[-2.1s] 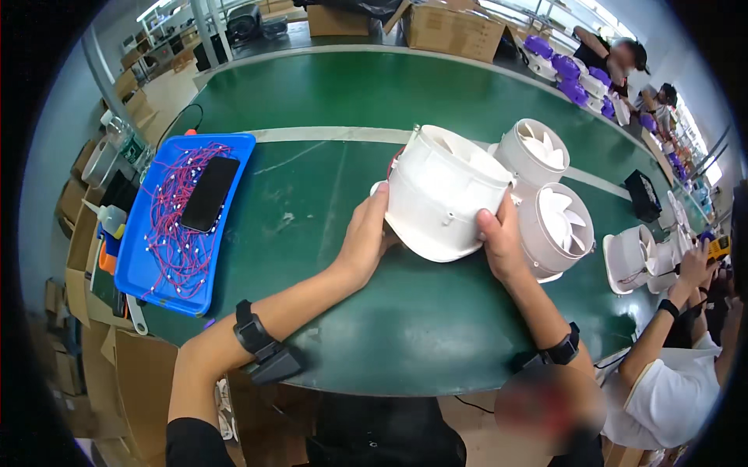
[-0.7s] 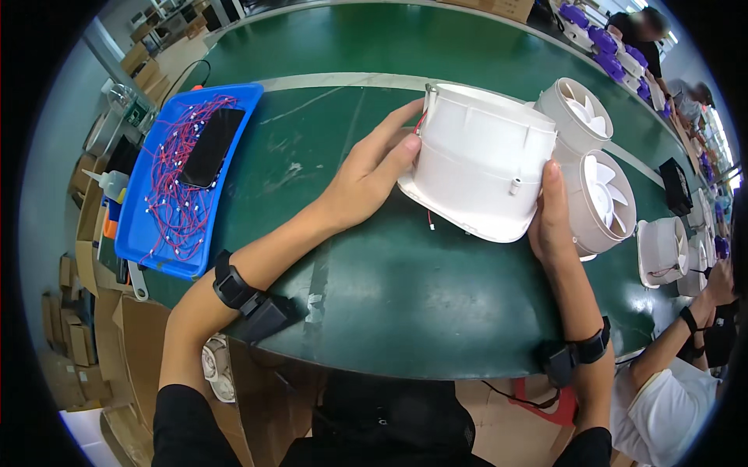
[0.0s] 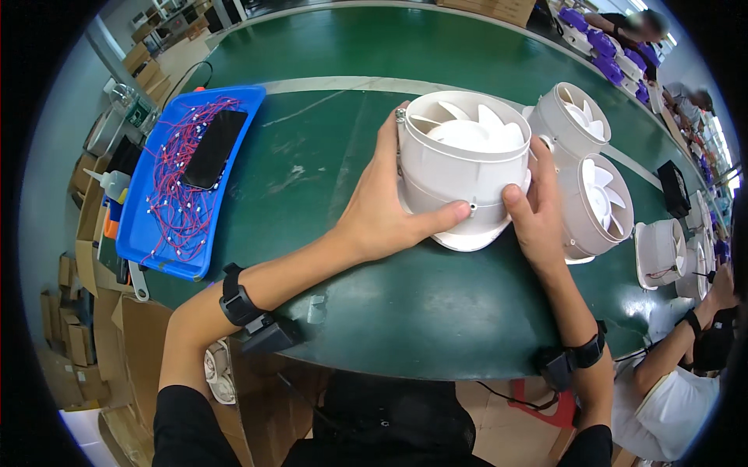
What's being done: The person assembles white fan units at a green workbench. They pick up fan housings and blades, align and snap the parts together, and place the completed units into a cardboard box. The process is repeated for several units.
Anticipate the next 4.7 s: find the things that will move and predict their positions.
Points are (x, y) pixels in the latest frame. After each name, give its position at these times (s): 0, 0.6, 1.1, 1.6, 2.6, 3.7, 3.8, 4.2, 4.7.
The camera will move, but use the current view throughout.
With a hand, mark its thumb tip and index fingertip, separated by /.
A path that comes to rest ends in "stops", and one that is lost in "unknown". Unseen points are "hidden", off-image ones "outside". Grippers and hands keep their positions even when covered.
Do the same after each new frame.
white fan unit: (464, 167) (437, 122) (473, 135) (458, 175) (438, 188) (476, 178) (481, 179) (485, 157) (487, 160)
left hand: (466, 213)/(407, 110) (362, 100)/(415, 123) (400, 137)/(410, 126) (415, 164)/(420, 123) (352, 144)/(391, 144) (415, 168)/(423, 135) (416, 166)/(424, 142) (412, 148)/(420, 151) (418, 150)/(421, 147)
right hand: (500, 184)/(520, 130) (528, 171)/(510, 133) (539, 178)/(536, 124) (507, 190)/(523, 129) (508, 168)/(489, 131) (548, 173)/(508, 147) (550, 170)/(508, 147) (555, 161)/(511, 139) (558, 164)/(520, 144)

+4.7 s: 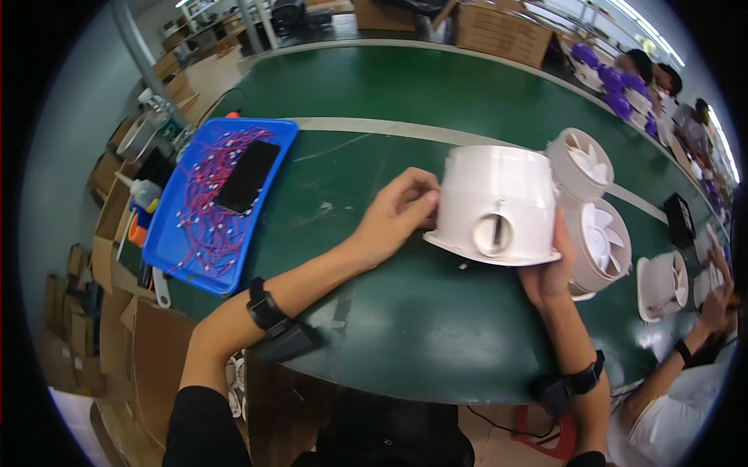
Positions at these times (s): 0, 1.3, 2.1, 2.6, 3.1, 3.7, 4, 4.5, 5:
white fan unit: (497, 205) (505, 198) (504, 201) (501, 203) (501, 203) (495, 205) (484, 207) (478, 209) (504, 188)
left hand: (435, 195)/(438, 192) (444, 206)/(437, 196) (441, 204)/(438, 187) (457, 227)/(446, 169) (455, 225)/(446, 169) (447, 215)/(447, 167) (428, 198)/(442, 170) (420, 189)/(440, 176) (450, 229)/(448, 164)
right hand: (561, 208)/(528, 189) (571, 209)/(539, 192) (569, 210)/(539, 191) (566, 211)/(535, 192) (564, 210)/(534, 193) (560, 214)/(531, 193) (546, 215)/(531, 180) (533, 225)/(520, 185) (567, 200)/(513, 193)

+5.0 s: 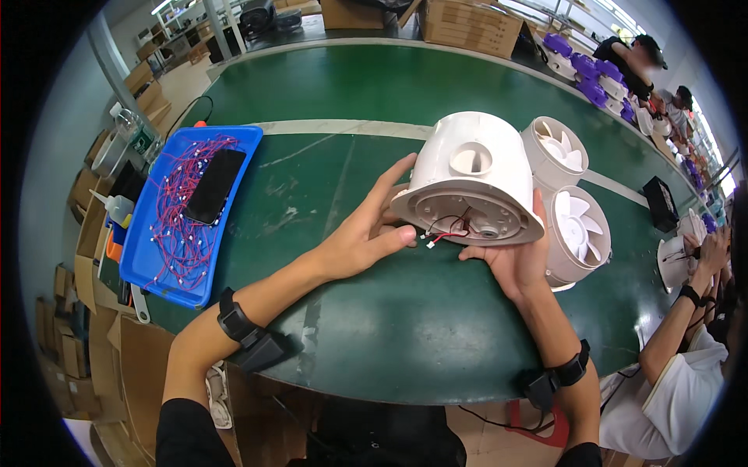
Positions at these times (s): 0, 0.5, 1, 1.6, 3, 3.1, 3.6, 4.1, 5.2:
white fan unit: (471, 181) (434, 214) (429, 224) (446, 205) (443, 196) (444, 204) (435, 208) (419, 173) (451, 148)
left hand: (415, 228)/(411, 160) (409, 229)/(400, 155) (367, 172)/(404, 175) (420, 228)/(404, 155) (377, 175)/(387, 157) (378, 174)/(393, 155) (413, 234)/(391, 150) (405, 200)/(379, 166) (193, 402)/(185, 400)
right hand: (539, 190)/(481, 186) (475, 240)/(496, 177) (488, 228)/(479, 178) (493, 215)/(499, 171) (482, 219)/(494, 172) (484, 220)/(493, 171) (475, 220)/(485, 170) (451, 255)/(439, 261) (477, 232)/(460, 226)

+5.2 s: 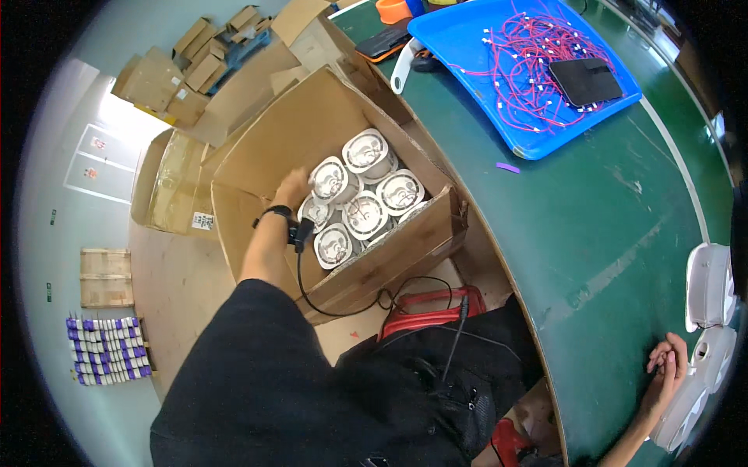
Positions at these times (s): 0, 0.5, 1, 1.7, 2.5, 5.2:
white fan unit: (333, 182) (339, 177) (326, 180) (619, 428) (688, 302) (688, 328)
left hand: (315, 185)/(309, 176) (346, 194)/(340, 184) (313, 168)/(313, 166) (655, 319)/(642, 314) (660, 272)/(674, 255) (653, 335)/(705, 250)
right hand: (672, 351)/(669, 334) (675, 355)/(673, 339) (669, 347)/(664, 336) (660, 344)/(672, 314) (656, 359)/(684, 318) (681, 364)/(695, 318)

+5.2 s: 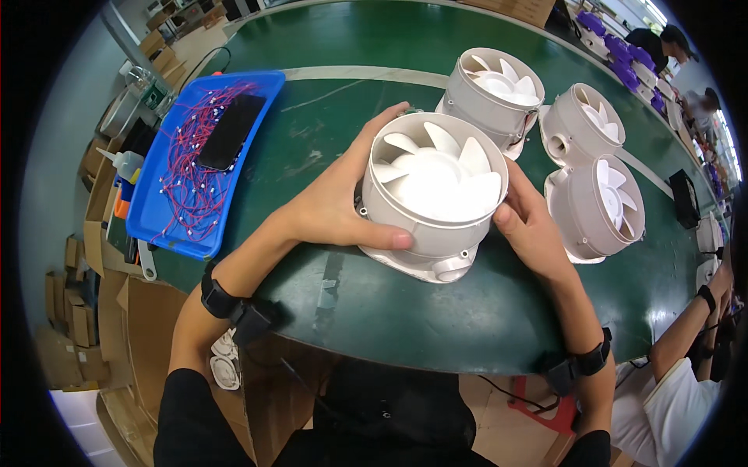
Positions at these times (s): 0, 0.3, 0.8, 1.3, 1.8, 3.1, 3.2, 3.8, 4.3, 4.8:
white fan unit: (432, 195) (425, 209) (446, 199) (448, 190) (449, 192) (418, 158) (424, 148) (457, 167) (444, 172) (443, 151)
left hand: (407, 246)/(403, 110) (386, 176)/(398, 113) (411, 171)/(386, 109) (416, 209)/(394, 109) (416, 212)/(393, 111) (403, 181)/(367, 95) (380, 161)/(376, 105) (404, 177)/(384, 100) (419, 224)/(383, 105) (379, 149)/(391, 126)
right hand: (494, 210)/(483, 150) (476, 262)/(484, 152) (495, 243)/(499, 145) (515, 200)/(512, 140) (532, 178)/(506, 141) (502, 207)/(500, 148) (508, 203)/(513, 143) (485, 210)/(505, 136) (468, 224)/(510, 138) (515, 178)/(502, 140)

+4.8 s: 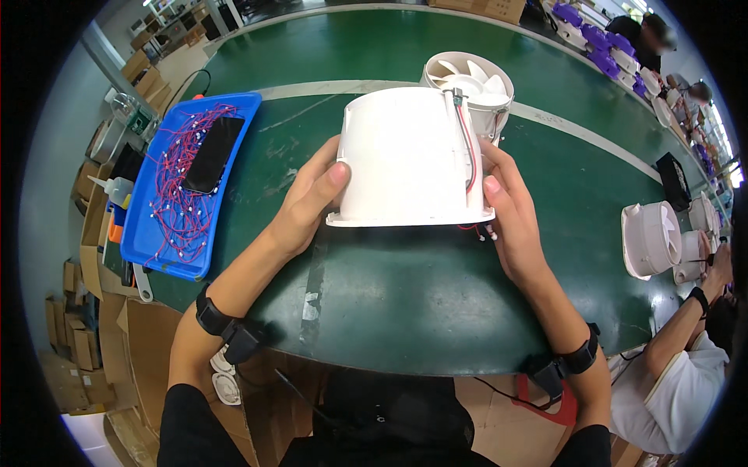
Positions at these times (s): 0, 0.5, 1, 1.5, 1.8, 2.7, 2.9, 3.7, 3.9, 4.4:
white fan unit: (411, 160) (410, 180) (407, 205) (412, 209) (415, 209) (424, 217) (424, 217) (416, 222) stops
left hand: (345, 165)/(363, 139) (341, 167)/(371, 148) (336, 178)/(373, 155) (338, 188)/(373, 152) (347, 189)/(380, 149) (375, 210)/(393, 140) (376, 207)/(394, 142) (354, 211)/(382, 148) (355, 210)/(379, 148) (349, 213)/(377, 150)
right hand: (486, 181)/(473, 142) (481, 208)/(469, 145) (470, 227)/(470, 144) (490, 191)/(468, 146) (498, 198)/(466, 148) (510, 231)/(468, 155) (512, 237)/(469, 157) (505, 252)/(453, 150) stops

